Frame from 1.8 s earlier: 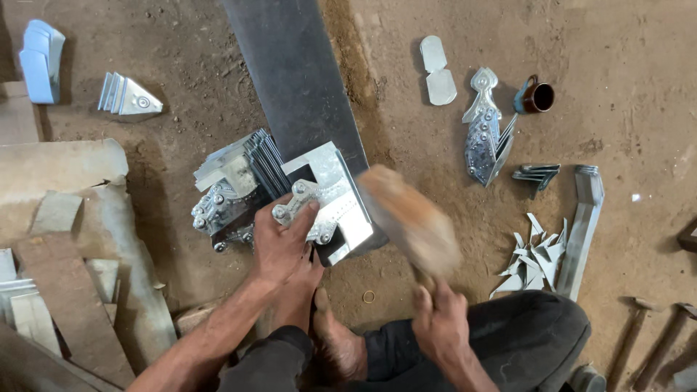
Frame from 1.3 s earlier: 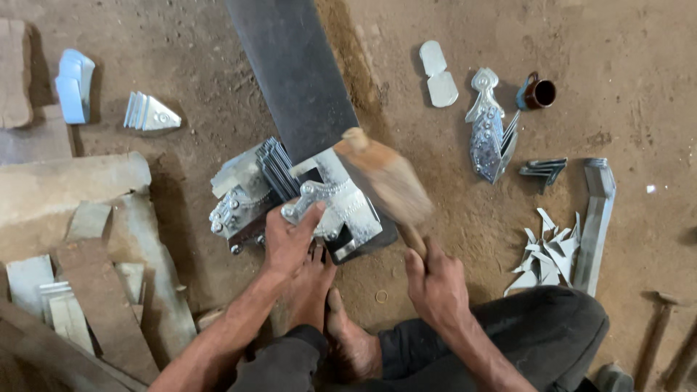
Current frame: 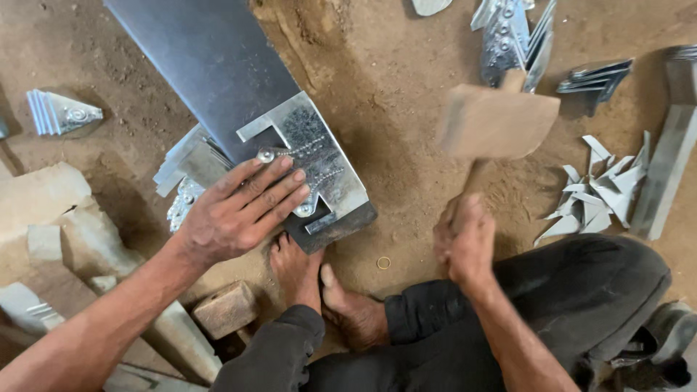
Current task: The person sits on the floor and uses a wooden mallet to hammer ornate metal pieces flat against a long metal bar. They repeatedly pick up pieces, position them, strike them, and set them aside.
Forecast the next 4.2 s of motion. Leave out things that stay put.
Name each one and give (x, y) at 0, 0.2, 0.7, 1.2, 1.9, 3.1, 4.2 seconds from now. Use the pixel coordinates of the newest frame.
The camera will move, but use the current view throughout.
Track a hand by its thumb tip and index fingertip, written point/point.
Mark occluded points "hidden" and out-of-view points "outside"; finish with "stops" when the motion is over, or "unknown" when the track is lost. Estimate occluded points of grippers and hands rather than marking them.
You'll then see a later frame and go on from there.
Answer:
wooden mallet: (497, 128) (516, 124) (498, 109) (490, 59) (418, 120) (362, 127) (451, 203)
ornate embossed metal plate: (310, 163) (311, 163) (308, 162) (312, 163) (290, 162) (296, 155) (352, 123)
left hand: (276, 208)/(299, 185) (283, 206)/(305, 185) (287, 206)/(309, 184) (287, 207)/(304, 186) (267, 177)/(264, 189) (271, 169)/(261, 175) (302, 156)/(295, 144)
right hand: (473, 203)/(449, 226) (473, 204)/(457, 219) (465, 192)/(455, 213) (458, 144)/(439, 173) (432, 211)/(422, 220) (405, 217)/(418, 215) (472, 272)/(484, 285)

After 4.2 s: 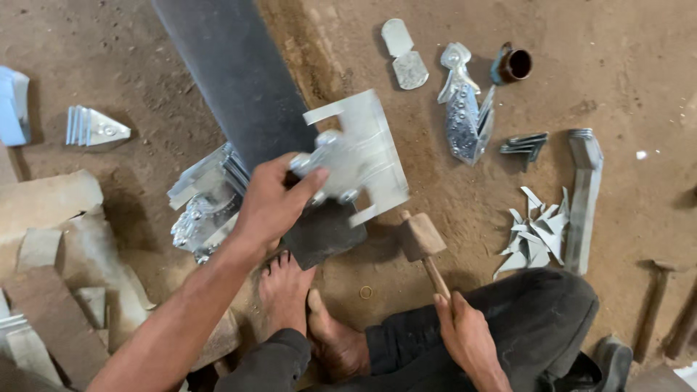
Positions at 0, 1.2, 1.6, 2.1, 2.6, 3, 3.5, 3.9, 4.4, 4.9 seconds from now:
wooden mallet: (423, 241) (442, 232) (370, 187) (366, 161) (361, 138) (405, 226) (399, 211) (371, 143) (394, 196) (439, 159)
ornate embossed metal plate: (354, 159) (414, 117) stops
ornate embossed metal plate: (207, 205) (257, 192) (290, 174) (301, 190) (305, 199) (298, 200) (296, 201) (300, 201) (301, 200) (318, 169)
left hand: (315, 179)/(307, 171) (212, 216)/(209, 213) (278, 181)/(283, 176) (291, 194)/(291, 189) (294, 202)/(279, 195) (289, 203)/(298, 205) (288, 206)/(294, 208) (288, 209)/(292, 205) (283, 207)/(269, 199) (289, 193)/(317, 177)
right hand: (443, 301)/(453, 315) (445, 292)/(441, 288) (394, 258)/(404, 263) (390, 238)/(397, 246) (394, 226)/(395, 237) (411, 272)/(424, 272) (402, 261)/(409, 259) (395, 227)/(397, 237) (418, 269)/(424, 273) (454, 218)/(438, 229)

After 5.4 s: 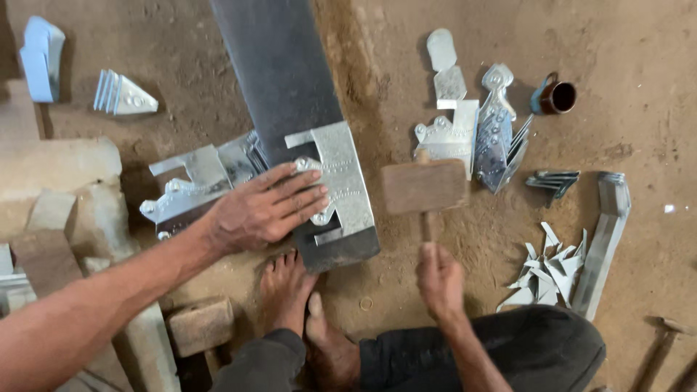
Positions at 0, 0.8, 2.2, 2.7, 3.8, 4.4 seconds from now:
wooden mallet: (425, 189) (442, 154) (470, 142) (448, 224) (399, 220) (424, 262)
ornate embossed metal plate: (335, 182) (337, 183) (329, 182) (325, 181) (321, 181) (447, 140)
left hand: (301, 217)/(324, 198) (302, 219)/(323, 202) (299, 192)/(290, 199) (300, 189)/(292, 196) (296, 191)/(288, 197) (215, 177)/(159, 140)
right hand: (430, 246)/(424, 263) (430, 214)/(421, 234) (434, 215)/(420, 226) (429, 285)/(433, 274) (414, 283)/(427, 264) (435, 323)/(445, 336)

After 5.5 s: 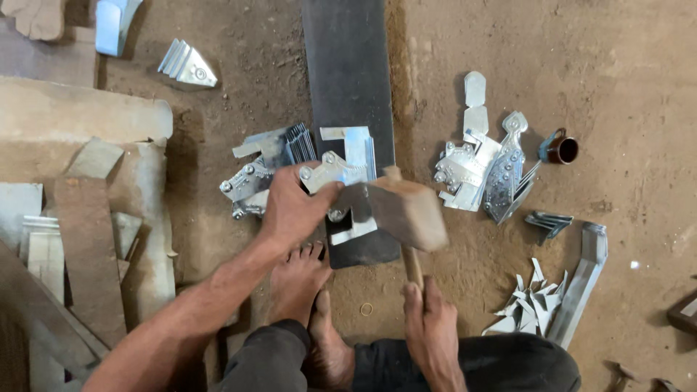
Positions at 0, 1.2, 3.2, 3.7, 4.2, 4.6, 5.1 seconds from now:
wooden mallet: (406, 216) (406, 207) hidden (391, 170) (393, 205) (449, 205) (408, 196)
ornate embossed metal plate: (346, 183) (346, 200) hidden (335, 183) (329, 182) (371, 164) (362, 168)
left hand: (336, 186)/(337, 178) (340, 204)/(343, 202) unknown
right hand: (415, 295)/(421, 293) (425, 278)/(426, 277) unknown

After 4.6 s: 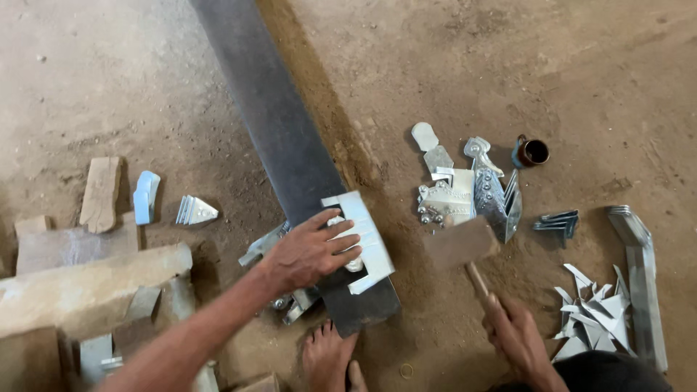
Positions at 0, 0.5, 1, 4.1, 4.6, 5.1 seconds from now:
wooden mallet: (463, 247) (414, 254) (418, 238) hidden (424, 196) (408, 199)
ornate embossed metal plate: (357, 242) (348, 250) (346, 251) hidden (345, 254) (345, 250)
left hand: (327, 256)/(357, 250) (319, 276)/(340, 260) (318, 277)/(339, 261) (258, 210)/(233, 197) (312, 252)/(304, 257) (324, 253)/(311, 256)
right hand: (489, 304)/(480, 303) (451, 296)/(437, 295) (448, 278)/(436, 277) unknown

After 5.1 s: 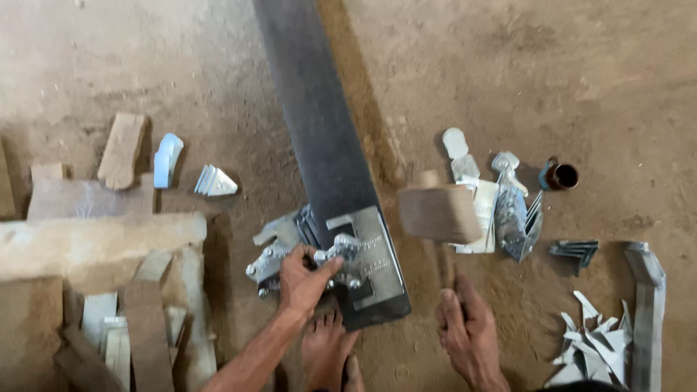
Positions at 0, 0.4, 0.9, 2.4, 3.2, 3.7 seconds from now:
wooden mallet: (439, 217) (421, 260) (421, 276) (451, 339) (444, 276) (440, 240)
ornate embossed metal plate: (359, 258) (360, 258) (359, 259) (460, 232) (453, 211) (448, 197)
ornate embossed metal plate: (277, 250) (277, 250) (277, 250) (277, 250) (284, 248) (350, 230)
left hand: (340, 260)/(325, 261) (342, 259)/(324, 262) (341, 263)/(322, 266) (367, 234)/(350, 210) (262, 267)/(251, 249) (337, 232)/(330, 224)
right hand: (439, 294)/(436, 279) (450, 336)/(449, 321) (450, 352)/(455, 329) outside (274, 265)/(277, 232) (423, 298)/(432, 279)

